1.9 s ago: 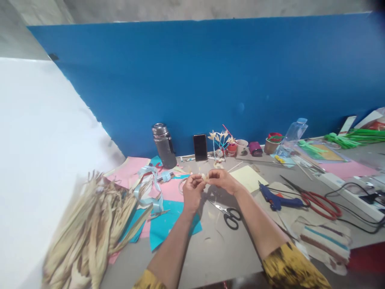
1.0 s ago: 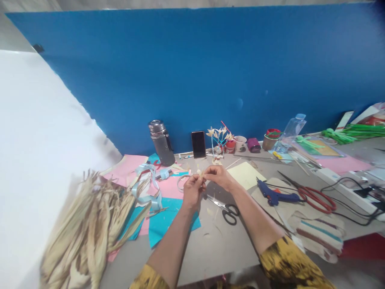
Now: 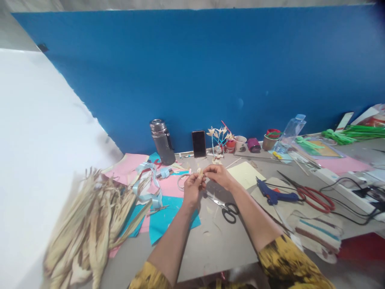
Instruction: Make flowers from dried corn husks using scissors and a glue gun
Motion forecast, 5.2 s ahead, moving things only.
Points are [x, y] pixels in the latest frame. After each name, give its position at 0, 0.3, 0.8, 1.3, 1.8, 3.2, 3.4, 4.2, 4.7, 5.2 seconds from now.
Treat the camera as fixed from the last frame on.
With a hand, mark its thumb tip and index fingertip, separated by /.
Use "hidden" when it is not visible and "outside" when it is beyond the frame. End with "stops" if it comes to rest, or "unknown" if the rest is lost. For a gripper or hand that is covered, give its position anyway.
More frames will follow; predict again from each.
right hand: [205, 175]/[203, 175] [203, 174]/[204, 176] [202, 173]/[203, 175] [200, 174]/[202, 175] [202, 175]/[204, 177] [200, 175]/[203, 177] [201, 174]/[203, 177] [205, 170]/[204, 171] [207, 167]/[207, 171] [202, 171]/[204, 175]

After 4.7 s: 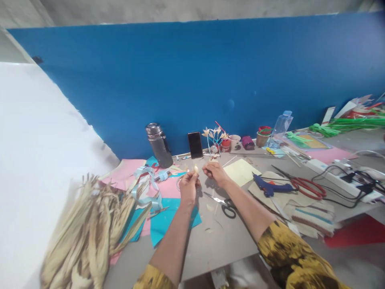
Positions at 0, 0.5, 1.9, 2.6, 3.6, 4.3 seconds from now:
small corn husk flower: [196, 170] [198, 171] [199, 173] [200, 170] [200, 169] [208, 175]
thin wooden stick: [205, 173] hidden hidden hidden [216, 172] [227, 165]
left hand: [200, 172]/[197, 177] [200, 172]/[199, 178] [200, 173]/[200, 176] [201, 174]/[201, 176] [202, 174]/[197, 176] [210, 180]/[203, 180]
right hand: [204, 166]/[205, 171] [200, 171]/[202, 174] [201, 168]/[204, 173] [199, 170]/[204, 175] [218, 167]/[223, 171] [281, 188]/[271, 185]

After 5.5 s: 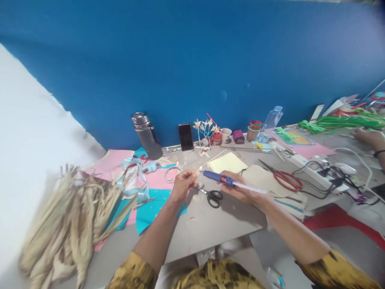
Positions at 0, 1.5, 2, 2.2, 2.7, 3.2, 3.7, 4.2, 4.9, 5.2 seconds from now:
blue hot glue gun: [220, 177] [221, 179] [221, 179] [222, 179] [222, 179] [228, 178] [228, 180] [237, 190] stops
right hand: [221, 186]/[222, 185] [222, 187]/[220, 189] [221, 186]/[221, 189] [222, 187]/[221, 189] [224, 186]/[223, 180] [232, 184]/[228, 177] [225, 183]/[221, 178] [200, 172]/[201, 177] [196, 172]/[200, 175] [198, 171]/[201, 173]

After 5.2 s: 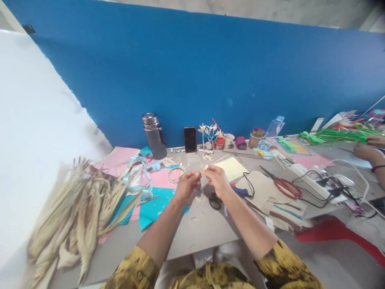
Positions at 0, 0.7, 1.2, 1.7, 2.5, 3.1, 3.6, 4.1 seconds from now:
left hand: [201, 174]/[200, 176] [202, 174]/[199, 178] [203, 176]/[202, 175] [204, 178]/[201, 177] [204, 177]/[202, 175] [190, 171]/[190, 172] [194, 172]/[194, 171] [187, 171]/[185, 173]
right hand: [203, 172]/[205, 174] [207, 169]/[208, 173] [208, 172]/[211, 172] [205, 174]/[208, 175] [208, 168]/[210, 173] [205, 167]/[208, 168] [212, 157]/[213, 160] [202, 162]/[204, 166]

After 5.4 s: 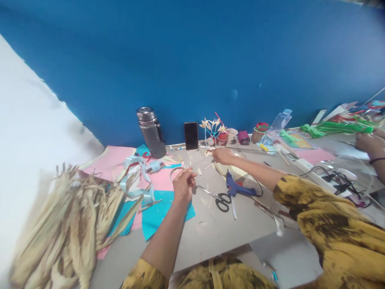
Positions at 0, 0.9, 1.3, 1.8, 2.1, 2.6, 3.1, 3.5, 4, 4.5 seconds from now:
small corn husk flower: hidden [204, 170] [203, 174] [199, 171] [198, 170] [202, 172] [209, 175] [204, 172] [201, 171] [210, 174]
pale corn husk petal: hidden hidden hidden [209, 152] [210, 150] [208, 169] [214, 171] [221, 173] [217, 174] [214, 175]
left hand: [191, 171]/[191, 169] [206, 174]/[202, 168] [206, 176]/[204, 178] [201, 173]/[199, 177] [199, 171]/[198, 176] [204, 174]/[202, 174] [213, 180]/[207, 180] [208, 176]/[202, 176] [204, 173]/[199, 172] [213, 179]/[208, 179]
right hand: [213, 158]/[213, 158] [205, 173]/[211, 174] [211, 172]/[214, 176] [215, 156]/[212, 153] [214, 152]/[213, 153] [209, 166]/[208, 166] [216, 171]/[215, 170] [221, 169]/[221, 175] [221, 209]/[216, 207] [214, 177]/[216, 178]

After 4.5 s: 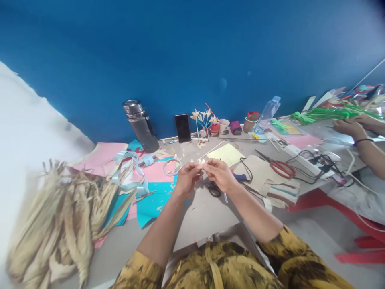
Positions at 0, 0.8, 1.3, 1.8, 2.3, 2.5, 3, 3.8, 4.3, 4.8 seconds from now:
right hand: [203, 165]/[207, 167] [202, 163]/[205, 166] [201, 164]/[205, 169] [201, 164]/[202, 167] [201, 162]/[204, 166] [200, 161]/[203, 167] [202, 161]/[203, 167] [205, 165]/[207, 168] [210, 166]/[212, 169] [213, 186]/[214, 190]

